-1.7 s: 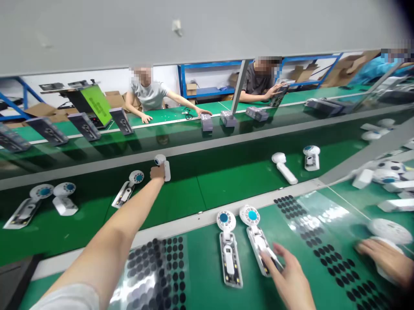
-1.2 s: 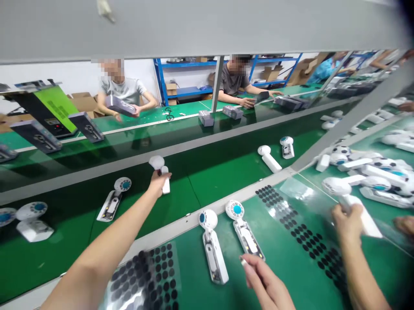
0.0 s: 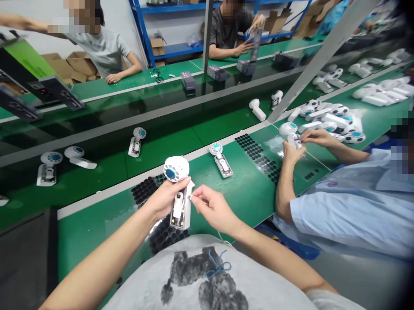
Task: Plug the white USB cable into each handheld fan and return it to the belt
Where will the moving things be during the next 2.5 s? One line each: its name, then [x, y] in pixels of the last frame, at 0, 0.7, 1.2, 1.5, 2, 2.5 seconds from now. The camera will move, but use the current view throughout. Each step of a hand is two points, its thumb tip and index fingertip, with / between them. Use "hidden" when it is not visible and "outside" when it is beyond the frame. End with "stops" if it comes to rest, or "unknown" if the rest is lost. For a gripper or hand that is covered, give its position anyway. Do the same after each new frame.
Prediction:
white USB cable: [193, 198] [217, 186] [225, 203] [227, 204] [227, 193] [197, 171]
white handheld fan: [199, 166] [199, 166] [181, 171] [191, 168] [201, 163] [201, 163]
white handheld fan: [179, 191] [164, 174] [207, 160] [209, 160] [212, 162] [212, 162]
white handheld fan: [136, 142] [136, 142] [136, 142] [136, 142] [161, 128] hidden
left hand: [194, 180]/[193, 181] [183, 167]/[179, 166] [195, 165]/[189, 161] [194, 175]/[190, 169] [165, 131]/[154, 127] unknown
right hand: [193, 198]/[193, 201] [213, 185]/[216, 190] [209, 173]/[211, 167] [213, 172]/[213, 166] [220, 168]/[218, 170] [199, 171]/[198, 175]

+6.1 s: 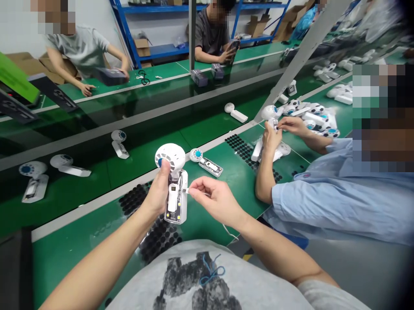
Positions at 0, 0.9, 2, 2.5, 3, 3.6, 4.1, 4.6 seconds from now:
white USB cable: [189, 191] [196, 190] [197, 179] [183, 175] [184, 190] [203, 179] [218, 221] [216, 212]
white handheld fan: [173, 183] [185, 189] [193, 166] [194, 158] stops
white handheld fan: [119, 144] [119, 144] [145, 134] [157, 159] [168, 180] [149, 181] [182, 171] [184, 164]
left hand: [165, 158]/[185, 164] [192, 177]/[188, 176] [150, 130]/[138, 129] [162, 148]/[167, 159] [181, 171]/[179, 170] [161, 173]/[158, 170] [173, 167]/[168, 166] unknown
right hand: [191, 190]/[190, 191] [193, 191]/[197, 196] [197, 178]/[194, 178] [185, 173]/[186, 177] [184, 189]/[185, 193] [198, 181]/[200, 188] [194, 185]/[190, 178] [194, 177]/[194, 171]

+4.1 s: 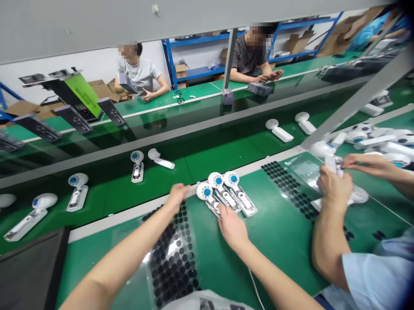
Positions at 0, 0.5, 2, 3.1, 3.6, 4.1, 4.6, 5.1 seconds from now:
white USB cable: [252, 280] [249, 264] [238, 227] [208, 216] [212, 214] [200, 244] [200, 257] [228, 239]
white handheld fan: [210, 200] [213, 190] [217, 191] stops
white handheld fan: [160, 158] hidden [168, 211] [206, 202] [311, 172] stops
white handheld fan: [137, 166] [137, 166] [137, 166] [174, 154] [171, 184] [181, 266] [185, 278] [146, 224]
right hand: [221, 218]/[217, 207] [223, 207]/[222, 199] [233, 230]/[236, 238] [210, 214]/[208, 220] [212, 215]/[212, 223] [201, 243]/[201, 252] [200, 255]/[208, 273] [225, 240]/[231, 252]

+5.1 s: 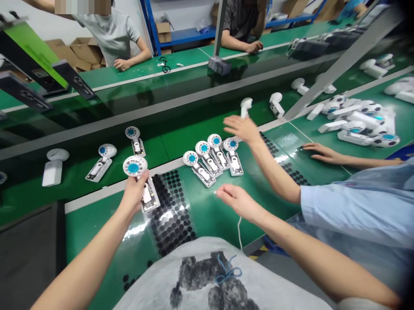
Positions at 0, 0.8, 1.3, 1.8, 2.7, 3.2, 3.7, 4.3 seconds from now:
white USB cable: [217, 193] [238, 203] [219, 169] [201, 175] [233, 189] [246, 201] [258, 157] [206, 180]
white handheld fan: [142, 182] [220, 147] [224, 144] [224, 144] hidden hidden hidden hidden
white handheld fan: [135, 140] [135, 140] [150, 129] [184, 158] [179, 175] [235, 158] [249, 152] [249, 152]
white handheld fan: [101, 163] [101, 163] [101, 163] [101, 163] [101, 163] [101, 163] [133, 165] [195, 170]
left hand: [155, 172]/[152, 170] [226, 151]/[221, 150] [160, 134]/[152, 134] [194, 157]/[194, 166] [192, 168]/[187, 166] [225, 151]/[219, 146] unknown
right hand: [214, 193]/[219, 201] [222, 165]/[221, 167] [220, 168]/[219, 173] [203, 175]/[201, 181] [229, 189]/[234, 196] [233, 170]/[239, 164] [257, 157]/[257, 158] [206, 180]/[203, 184]

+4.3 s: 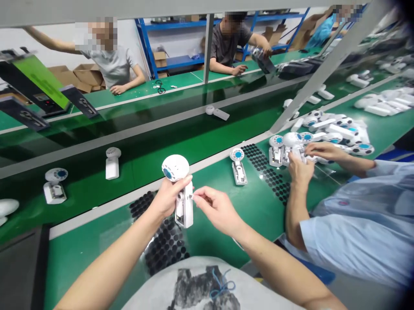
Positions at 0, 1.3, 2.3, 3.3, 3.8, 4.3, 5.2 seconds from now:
white USB cable: [195, 197] [243, 184] [217, 213] [214, 208] [214, 207] [213, 208] [206, 197]
white handheld fan: [180, 189] [189, 171] [220, 207] [215, 200] [215, 200] [213, 201] [211, 201]
left hand: [192, 177]/[189, 181] [191, 166]/[186, 168] [228, 198]/[219, 192] [223, 192]/[215, 189] [224, 191]/[217, 189] [222, 192]/[214, 190] [204, 187]/[202, 182]
right hand: [195, 198]/[192, 201] [244, 182]/[245, 189] [217, 216]/[221, 224] [214, 208]/[220, 217] [214, 208]/[219, 216] [212, 208]/[217, 216] [204, 198]/[209, 202]

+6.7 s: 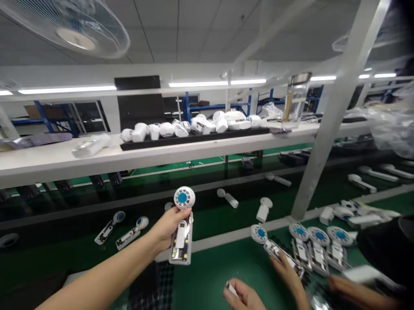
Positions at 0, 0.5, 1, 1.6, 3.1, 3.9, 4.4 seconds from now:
white USB cable: hidden [260, 296] [238, 279] [211, 263] [229, 265] [199, 276] [198, 305]
white handheld fan: [182, 224] [239, 252] stops
white handheld fan: [169, 208] [169, 208] [180, 212] [200, 254] [232, 206] stops
white handheld fan: [133, 232] [133, 232] [133, 232] [133, 232] [133, 232] [180, 255] [187, 289]
left hand: [193, 210]/[190, 212] [236, 238]/[226, 234] [186, 206]/[185, 208] [210, 241]/[209, 242] [195, 216]/[191, 211] [191, 239]/[191, 249] [201, 279]/[202, 265]

